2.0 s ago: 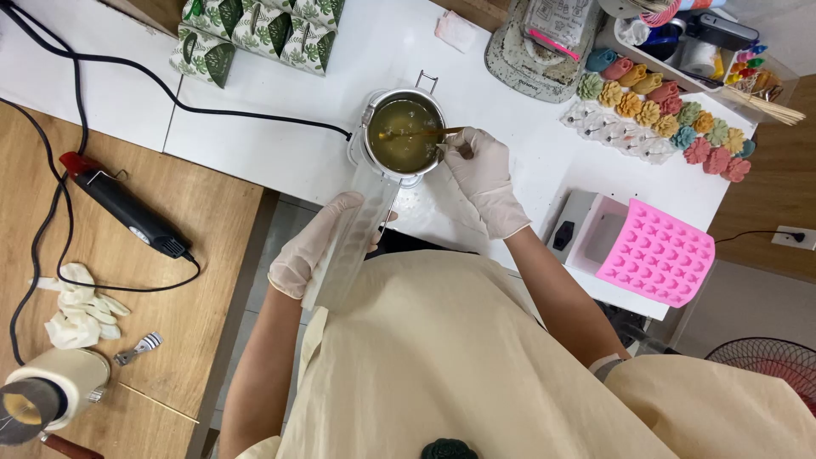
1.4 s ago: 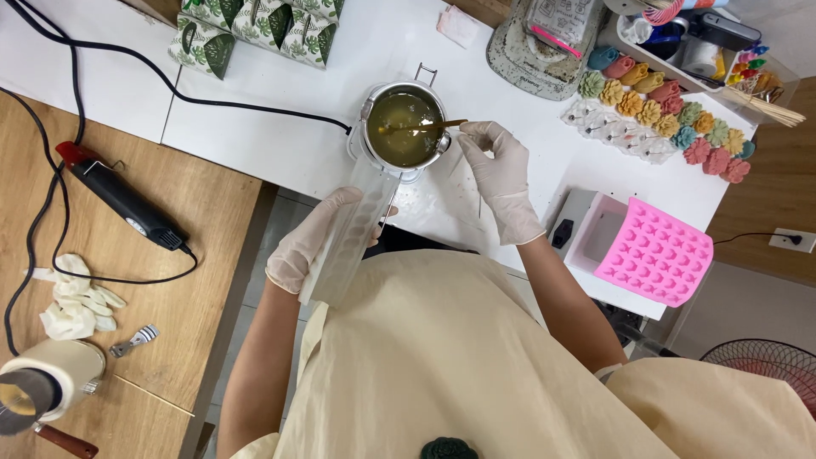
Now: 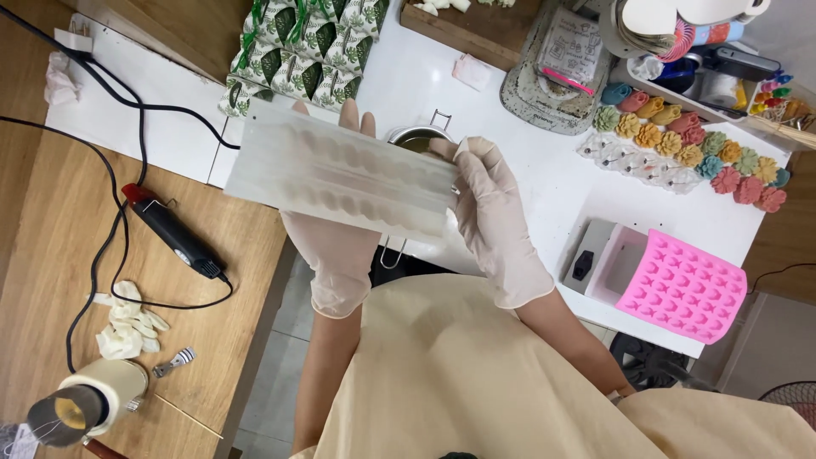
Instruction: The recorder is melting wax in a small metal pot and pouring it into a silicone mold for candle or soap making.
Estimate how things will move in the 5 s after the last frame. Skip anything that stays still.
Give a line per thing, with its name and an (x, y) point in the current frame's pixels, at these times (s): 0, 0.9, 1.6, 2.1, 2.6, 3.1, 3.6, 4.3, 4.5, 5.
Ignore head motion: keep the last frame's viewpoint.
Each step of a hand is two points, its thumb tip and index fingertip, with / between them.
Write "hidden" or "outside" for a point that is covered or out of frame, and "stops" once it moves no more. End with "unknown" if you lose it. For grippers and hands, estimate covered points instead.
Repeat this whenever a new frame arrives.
translucent silicone mold: (342, 172) (362, 212) (377, 189) (375, 185) (360, 176) (343, 169) (344, 167) (359, 158) (363, 157) (367, 156)
small white tissue piece: (460, 149) (498, 99) (451, 218) (448, 226) (452, 216) (450, 221) (445, 222) (389, 197) (390, 192) (391, 184)
left hand: (269, 167)/(302, 109) (322, 178)/(394, 141) (328, 176)/(373, 143) (332, 172)/(375, 136) (375, 222)/(357, 98) (379, 228)/(354, 102) (393, 245)/(368, 127) (402, 239)/(377, 189) (403, 230)/(381, 183) (408, 215)/(366, 137)
right hand: (468, 155)/(463, 147) (499, 114)/(509, 103) (415, 204)/(417, 187) (414, 219)/(413, 206) (413, 200)/(416, 186) (418, 200)/(418, 183) (410, 207)/(407, 192) (403, 199)/(396, 193) (405, 192)/(399, 189) (406, 185)/(400, 182)

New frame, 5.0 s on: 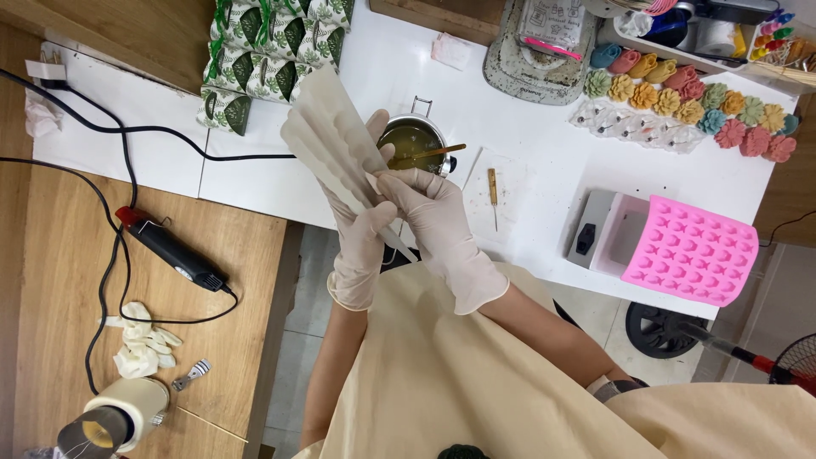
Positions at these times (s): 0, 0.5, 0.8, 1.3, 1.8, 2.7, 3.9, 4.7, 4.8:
translucent silicone mold: (342, 156) (316, 165) (299, 165) (291, 170) (289, 170) (294, 172) (297, 182) (299, 173) (295, 175)
small white tissue piece: (372, 181) (382, 179) (385, 181) (440, 171) (444, 175) (446, 170) (399, 211) (357, 188) (355, 188)
left hand: (391, 214)/(339, 136) (328, 189)/(312, 112) (305, 193)/(292, 114) (286, 191)/(272, 127) (287, 191)/(272, 128) (282, 188)/(280, 126) (317, 207)/(324, 131) (329, 207)/(331, 143) (326, 201)/(329, 130)
right hand: (387, 181)/(382, 178) (396, 180)/(387, 172) (403, 185)/(397, 178) (449, 176)/(447, 164) (449, 180)/(453, 180) (455, 176)/(459, 165) (371, 198)/(374, 192) (370, 190)/(365, 183) (370, 193)/(364, 184)

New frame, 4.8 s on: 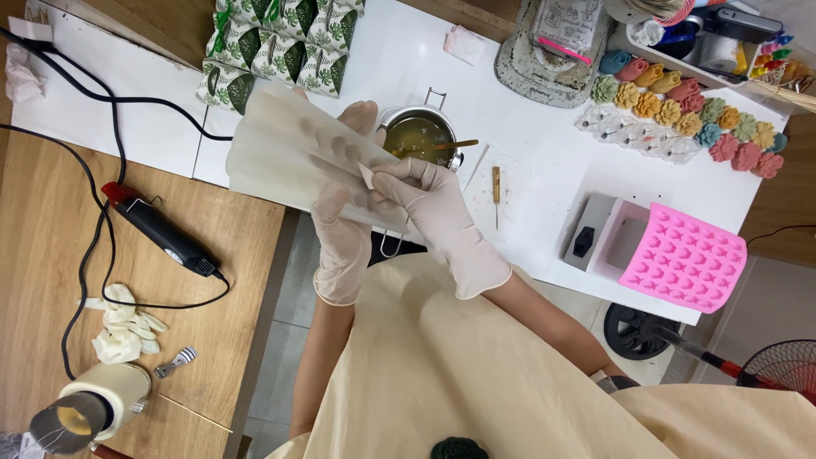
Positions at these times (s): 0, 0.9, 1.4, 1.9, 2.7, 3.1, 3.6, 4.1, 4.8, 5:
translucent silicone mold: (311, 156) (314, 173) (308, 188) (301, 193) (302, 210) (372, 229) (387, 231) (389, 234) (393, 228) (394, 229)
gold stirring spoon: (440, 147) (440, 147) (440, 147) (440, 147) (432, 152) (429, 148) (423, 148) (425, 144) stops
small white tissue piece: (366, 175) (457, 153) (473, 159) (458, 164) (465, 155) (463, 152) (460, 149) (457, 146) (451, 152) (449, 153)
left hand: (346, 183)/(346, 112) (239, 178)/(301, 98) (264, 205)/(318, 121) (263, 202)/(310, 133) (308, 200)/(327, 191) (384, 225)/(402, 212) (400, 223)/(417, 210) stops
right hand: (382, 180)/(375, 172) (473, 158)/(465, 150) (484, 166)/(485, 155) (469, 170)/(468, 160) (474, 158)/(470, 146) (466, 148)/(470, 144) (460, 149)/(458, 150) (464, 143)/(463, 137) (461, 140)/(462, 141) (454, 142)/(450, 140)

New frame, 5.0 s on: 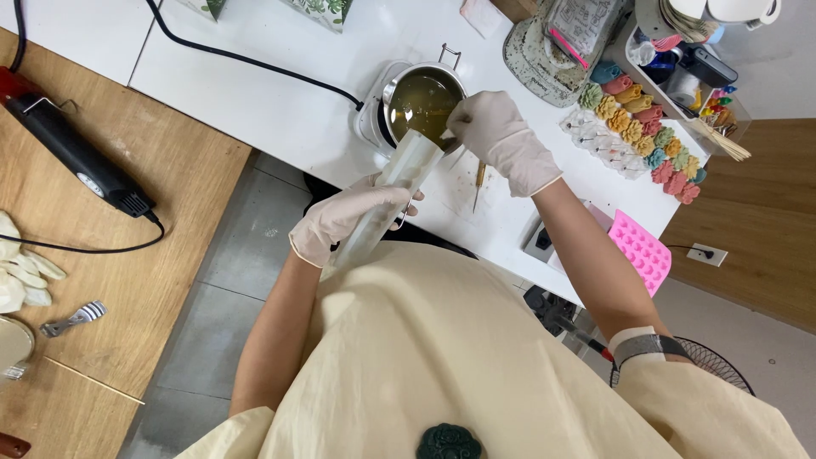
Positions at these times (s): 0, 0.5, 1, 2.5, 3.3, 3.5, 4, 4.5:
gold stirring spoon: (431, 115) (448, 112) (448, 112) (435, 107) (443, 108) (443, 108) (443, 108) (433, 105)
small white tissue piece: (449, 134) (454, 132) (474, 135) hidden (454, 118) (457, 124) hidden hidden
right hand: (457, 123)/(452, 121) (463, 142)/(461, 134) (486, 148)/(484, 136) (473, 108)/(472, 105) (464, 131)/(462, 122) (469, 137)/(462, 124) (482, 150)/(482, 141) (460, 124)/(463, 116)

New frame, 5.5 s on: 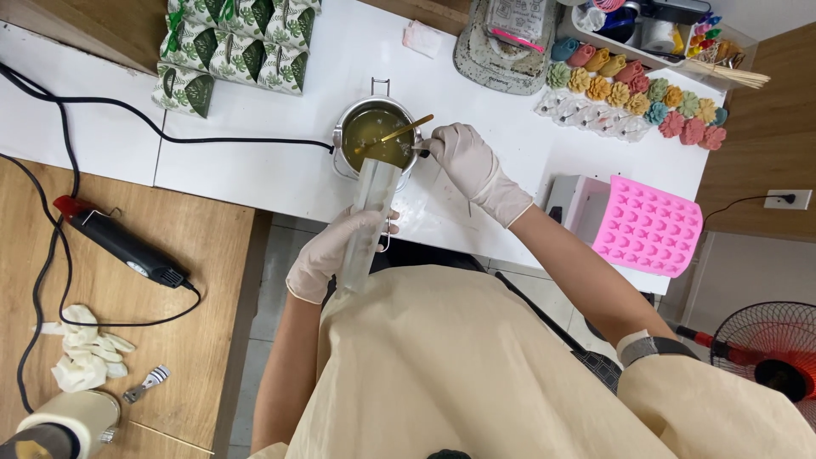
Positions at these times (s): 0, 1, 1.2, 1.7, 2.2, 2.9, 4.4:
right hand: (440, 155)/(430, 143) (428, 140)/(422, 131) (430, 143)/(427, 135) (428, 145)/(428, 137) (430, 141)/(428, 136) (440, 149)/(434, 141) (438, 154)/(430, 144)

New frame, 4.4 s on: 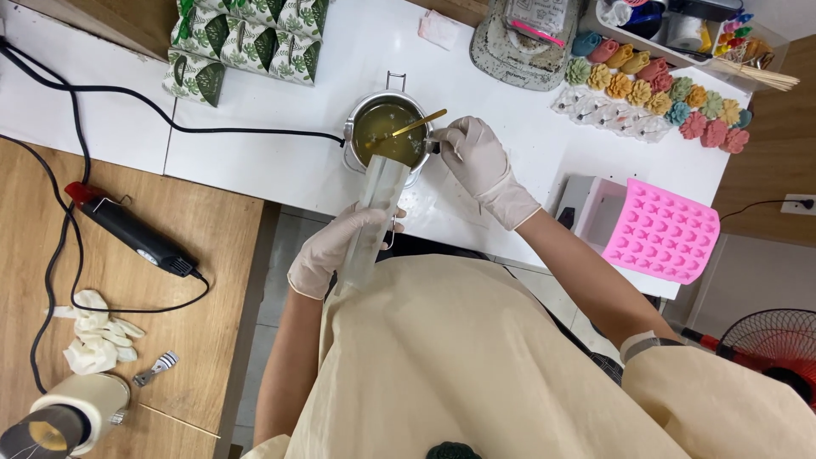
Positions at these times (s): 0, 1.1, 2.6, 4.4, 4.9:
translucent silicone mold: (372, 223) (373, 225) (261, 258) (143, 193) (175, 196)
small white tissue piece: (435, 138) (445, 140) (489, 187) hidden hidden
left hand: (383, 213)/(399, 207) (384, 212)/(403, 210) (212, 256)/(261, 202) outside (155, 196)/(183, 122)
right hand: (446, 148)/(438, 137) (459, 135)/(458, 137) (464, 179)/(462, 162) (233, 63)/(139, 63) (146, 199)/(170, 143)

